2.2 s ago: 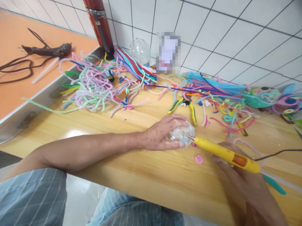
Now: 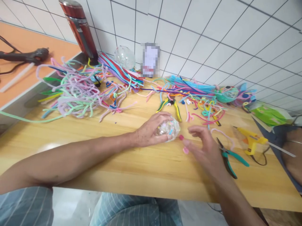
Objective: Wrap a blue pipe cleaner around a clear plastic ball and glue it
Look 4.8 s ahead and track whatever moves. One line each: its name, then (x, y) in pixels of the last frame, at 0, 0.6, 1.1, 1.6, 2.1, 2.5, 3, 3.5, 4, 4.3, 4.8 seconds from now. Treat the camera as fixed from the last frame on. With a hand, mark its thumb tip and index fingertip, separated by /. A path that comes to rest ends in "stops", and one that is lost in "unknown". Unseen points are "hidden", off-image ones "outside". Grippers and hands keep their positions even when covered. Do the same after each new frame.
teal-handled needle-nose pliers: (225, 152) (225, 152) (225, 152) (225, 152) (225, 152) (225, 152) (225, 152) (225, 152) (225, 152) (227, 154) (244, 150)
left hand: (169, 138)/(174, 122) (171, 139)/(175, 123) (171, 139)/(175, 122) (168, 144)/(175, 121) (168, 142)/(175, 121) (168, 143)/(175, 122) (170, 139)/(175, 123) stops
right hand: (184, 137)/(188, 130) (169, 130)/(174, 119) (170, 130)/(173, 119) (170, 129)/(173, 119) (169, 129)/(172, 119) (170, 129)/(173, 119) (169, 130)/(173, 119) (200, 133)/(199, 129) (228, 148)/(228, 149) (230, 152)/(227, 150) (250, 159)/(251, 154)

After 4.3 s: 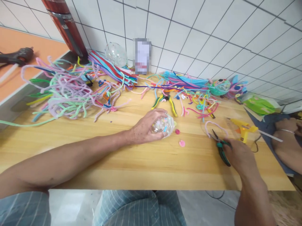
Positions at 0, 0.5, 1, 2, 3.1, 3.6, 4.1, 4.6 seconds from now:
teal-handled needle-nose pliers: (219, 143) (236, 138) (185, 132) (178, 132) stops
right hand: (224, 142)/(221, 141) (242, 147)/(243, 142) (198, 133)/(193, 131) (192, 135)/(186, 133) (190, 135)/(184, 132) stops

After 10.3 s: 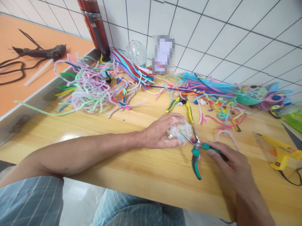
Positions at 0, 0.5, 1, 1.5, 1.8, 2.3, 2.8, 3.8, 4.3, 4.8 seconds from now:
left hand: (180, 145)/(188, 126) (181, 146)/(188, 125) (180, 141)/(187, 126) stops

